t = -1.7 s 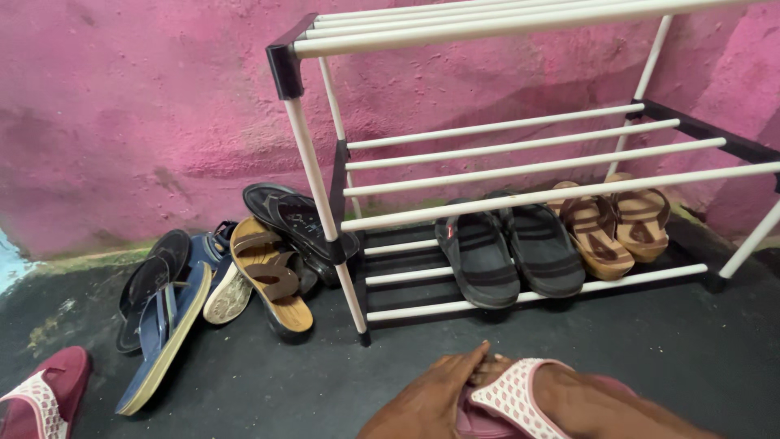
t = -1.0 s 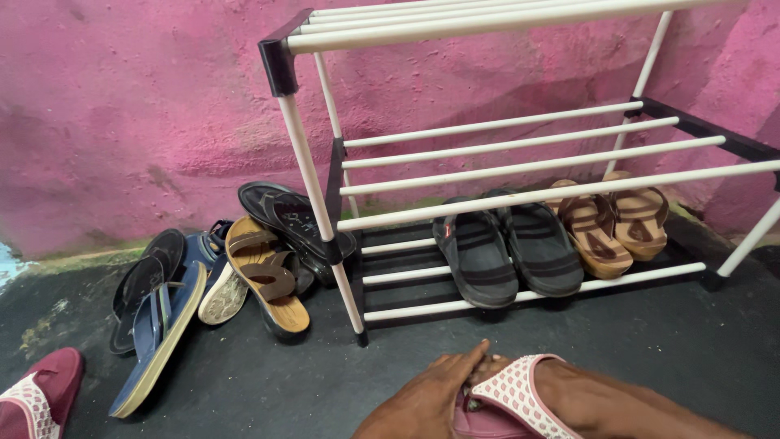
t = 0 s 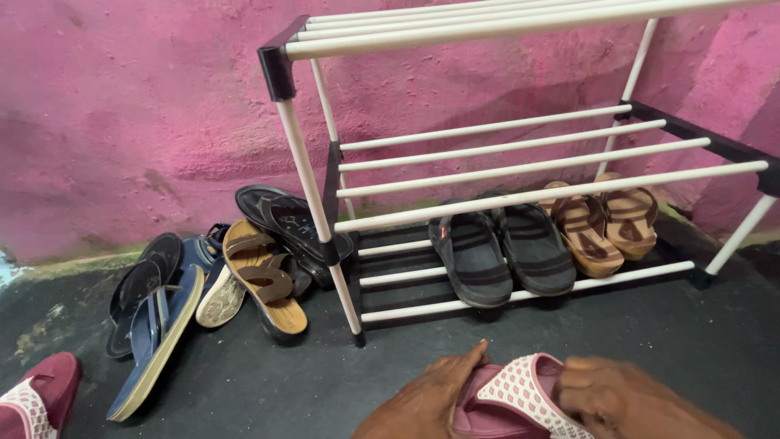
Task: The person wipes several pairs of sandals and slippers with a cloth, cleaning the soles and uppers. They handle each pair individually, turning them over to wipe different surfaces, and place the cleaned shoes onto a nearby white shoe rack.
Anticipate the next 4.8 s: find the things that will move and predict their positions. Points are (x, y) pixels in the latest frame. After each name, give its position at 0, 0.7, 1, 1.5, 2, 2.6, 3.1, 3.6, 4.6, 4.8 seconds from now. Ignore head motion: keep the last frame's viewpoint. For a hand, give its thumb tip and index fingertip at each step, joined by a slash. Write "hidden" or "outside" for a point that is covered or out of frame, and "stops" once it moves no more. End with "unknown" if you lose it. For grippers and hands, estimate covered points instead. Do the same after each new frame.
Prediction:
small green cloth: hidden (472, 384) (484, 410) (478, 370) (460, 404) (466, 413) (461, 415) (458, 417) (466, 387) (497, 406)
left hand: outside/(481, 339) (463, 389)/(475, 368) (492, 382)/(493, 371) (480, 387)/(485, 377) (447, 406)/(451, 397) (449, 420)/(454, 405) (504, 426)/(514, 416) (446, 429)/(447, 415) (464, 404)/(458, 396) (488, 418)/(483, 410)
right hand: (577, 416)/(573, 412) (522, 421)/(509, 361) (523, 435)/(507, 368) (524, 433)/(509, 371) (524, 424)/(511, 361) (519, 410)/(510, 348) (525, 405)/(512, 345) (525, 417)/(513, 355) (521, 402)/(516, 348) (523, 404)/(517, 348)

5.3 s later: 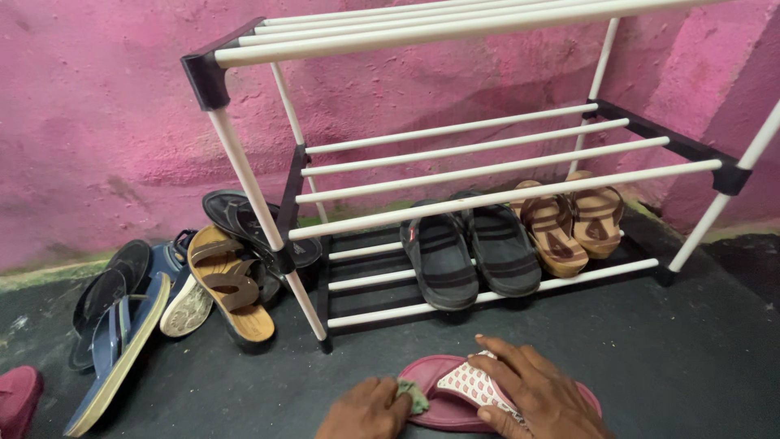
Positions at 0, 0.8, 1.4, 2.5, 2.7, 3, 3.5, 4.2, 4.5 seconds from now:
maroon flip-flop with white patterned strap: (492, 394) (493, 397) (491, 401) (491, 399) (490, 397) (488, 396) (490, 398) (487, 415) (477, 409)
small green cloth: (412, 396) (421, 384) (433, 384) (430, 416) (426, 410) (419, 403) (455, 404) (474, 393) (461, 372)
left hand: (402, 408)/(406, 398) (410, 398)/(418, 382) (425, 385)/(436, 376) (428, 432)/(427, 418) (464, 430)/(463, 420) (411, 421)/(415, 403) (430, 412)/(447, 393) (477, 399)/(463, 374) (469, 429)/(460, 358)
right hand: (475, 411)/(472, 354) (479, 420)/(471, 362) (475, 421)/(468, 362) (477, 415)/(470, 355) (479, 416)/(471, 357) (471, 413)/(468, 353) (478, 415)/(471, 356) (487, 417)/(474, 373) (490, 395)/(474, 368)

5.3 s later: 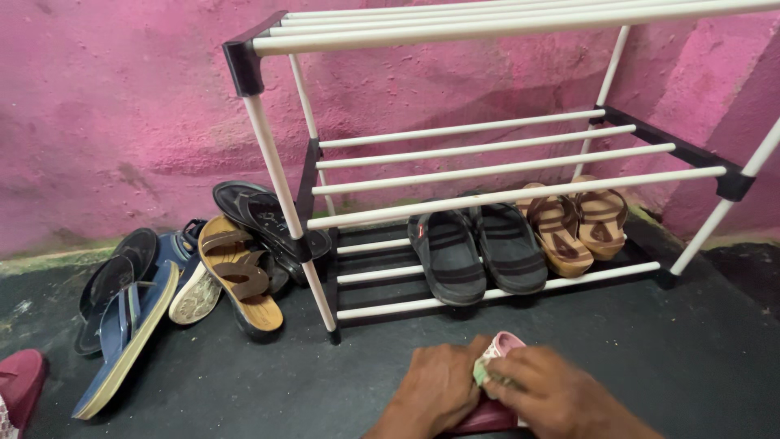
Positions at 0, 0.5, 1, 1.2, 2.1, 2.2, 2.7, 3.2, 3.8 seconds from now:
maroon flip-flop with white patterned strap: (494, 396) (502, 386) (502, 391) (512, 390) (498, 393) (486, 395) (489, 394) (493, 398) (468, 398)
small green cloth: (484, 371) (498, 394) (510, 384) (515, 403) (514, 414) (487, 365) (507, 353) (520, 368) (480, 372)
left hand: (487, 367)/(486, 343) (489, 369)/(493, 345) (487, 368)/(489, 348) (492, 371)/(489, 349) (479, 401)/(484, 332) (459, 411)/(471, 331) (444, 413)/(481, 357) (445, 413)/(483, 357) (472, 380)/(471, 357)
right hand: (520, 407)/(501, 386) (527, 419)/(517, 398) (527, 412)/(512, 391) (514, 426)/(516, 410) (531, 427)/(526, 413) (512, 408)/(499, 389) (522, 395)/(512, 383) (537, 388)/(517, 374) (505, 383)/(481, 361)

